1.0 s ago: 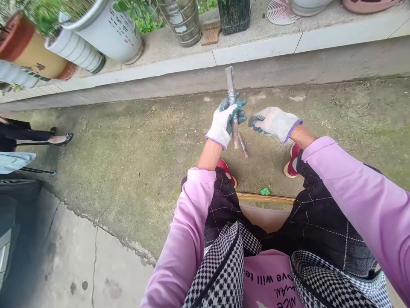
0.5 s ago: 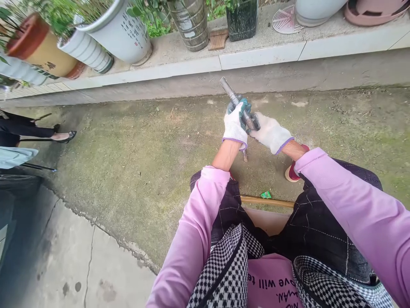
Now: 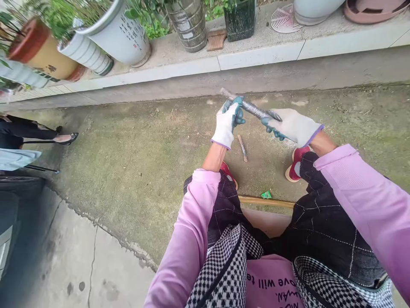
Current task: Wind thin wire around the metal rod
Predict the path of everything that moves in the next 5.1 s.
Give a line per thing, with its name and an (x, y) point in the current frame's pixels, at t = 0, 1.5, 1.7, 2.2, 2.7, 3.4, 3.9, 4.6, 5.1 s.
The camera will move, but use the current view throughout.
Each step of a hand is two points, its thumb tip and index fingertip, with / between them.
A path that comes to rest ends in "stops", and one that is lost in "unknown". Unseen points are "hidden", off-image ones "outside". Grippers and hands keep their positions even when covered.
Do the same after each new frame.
metal rod wrapped with wire: (254, 110) (266, 101) (260, 148) (281, 107) (265, 150) (266, 113) (273, 142) (266, 152) (271, 106)
left hand: (240, 90)/(239, 96) (260, 115)/(259, 117) (254, 129)/(253, 133) (252, 134)/(253, 138) unknown
right hand: (258, 124)/(260, 125) (270, 116)/(274, 118) (275, 156)/(275, 155) (285, 117)/(289, 117) (280, 157)/(279, 155) (276, 128)/(278, 125) (282, 147)/(285, 149) (278, 160)/(279, 155) (275, 123)/(279, 119)

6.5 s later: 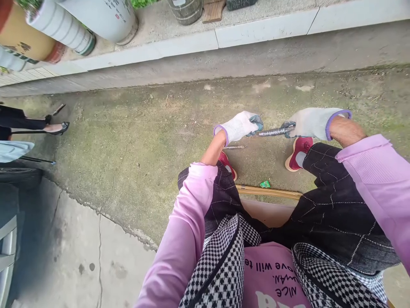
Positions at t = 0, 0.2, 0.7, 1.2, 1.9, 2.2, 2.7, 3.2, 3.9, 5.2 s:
metal rod wrapped with wire: (274, 132) (278, 103) (271, 141) (276, 91) (278, 104) (272, 119) (276, 114) (269, 136) (273, 112) (278, 136)
left hand: (258, 130)/(260, 130) (263, 128)/(266, 129) (254, 129)/(257, 130) (261, 124)/(263, 123) (258, 128)/(264, 127) (252, 122)/(256, 125) (257, 129)/(262, 128) (254, 125)/(256, 127) (261, 122)/(261, 123) (262, 166)/(266, 165)
right hand: (289, 136)/(291, 137) (287, 114)/(288, 110) (283, 146)/(285, 144) (282, 110)/(283, 106) (287, 114)/(290, 112) (283, 133)/(278, 125) (286, 123)/(288, 119) (284, 145)/(280, 138) (285, 131)/(282, 122) (282, 150)/(280, 144)

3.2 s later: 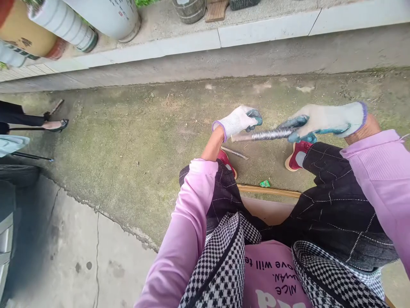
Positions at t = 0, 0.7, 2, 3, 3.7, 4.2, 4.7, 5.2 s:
metal rod wrapped with wire: (270, 134) (274, 111) (278, 135) (269, 139) (269, 144) (268, 172) (270, 149) (267, 175)
left hand: (255, 124)/(257, 125) (262, 121)/(262, 122) (263, 164)/(267, 163) (265, 158)/(262, 156) (266, 163)/(267, 161) (257, 158)/(255, 158) (262, 163)/(262, 162) (259, 161)/(257, 161)
right hand: (285, 144)/(281, 137) (286, 130)/(283, 121) (283, 149)/(280, 144) (269, 154)/(272, 150) (273, 155)/(276, 153) (279, 184)/(284, 177) (270, 159)/(279, 159) (279, 187)/(284, 178)

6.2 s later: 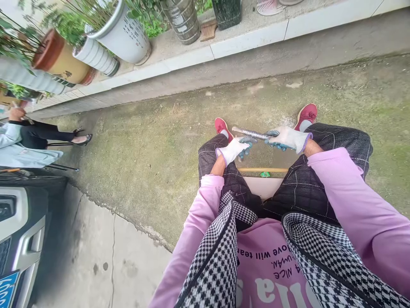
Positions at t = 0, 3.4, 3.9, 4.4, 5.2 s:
metal rod wrapped with wire: (258, 135) hidden (259, 143) (264, 145) (257, 134)

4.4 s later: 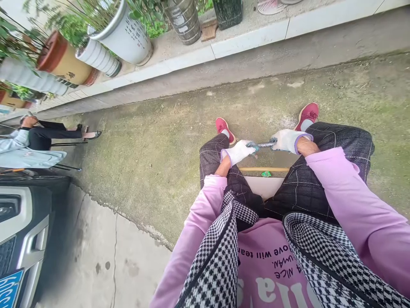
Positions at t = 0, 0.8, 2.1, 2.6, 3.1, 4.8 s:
metal rod wrapped with wire: (265, 145) (258, 133) hidden (261, 140) (265, 141) hidden
left hand: (256, 150)/(256, 150) (257, 145)/(258, 144) (256, 143)/(254, 144) (255, 142)/(254, 143) (259, 148)/(256, 147) (251, 144)/(253, 142)

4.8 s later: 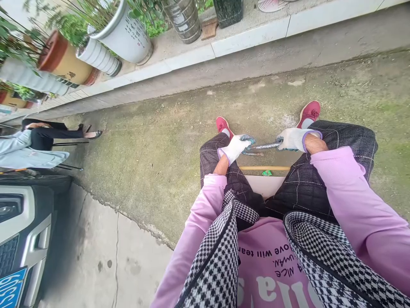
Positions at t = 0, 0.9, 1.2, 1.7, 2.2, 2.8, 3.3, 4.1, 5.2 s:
metal rod wrapped with wire: hidden (266, 141) (260, 134) (261, 131) (262, 127) (263, 119) (264, 117) (262, 117) (254, 126)
left hand: (252, 143)/(253, 141) (255, 148)/(259, 146) (256, 146)/(258, 146) (257, 150)/(256, 148) (258, 144)/(254, 140) (258, 144)/(256, 139) (258, 139)/(253, 139) (245, 134)/(243, 132) (267, 138)/(258, 146)

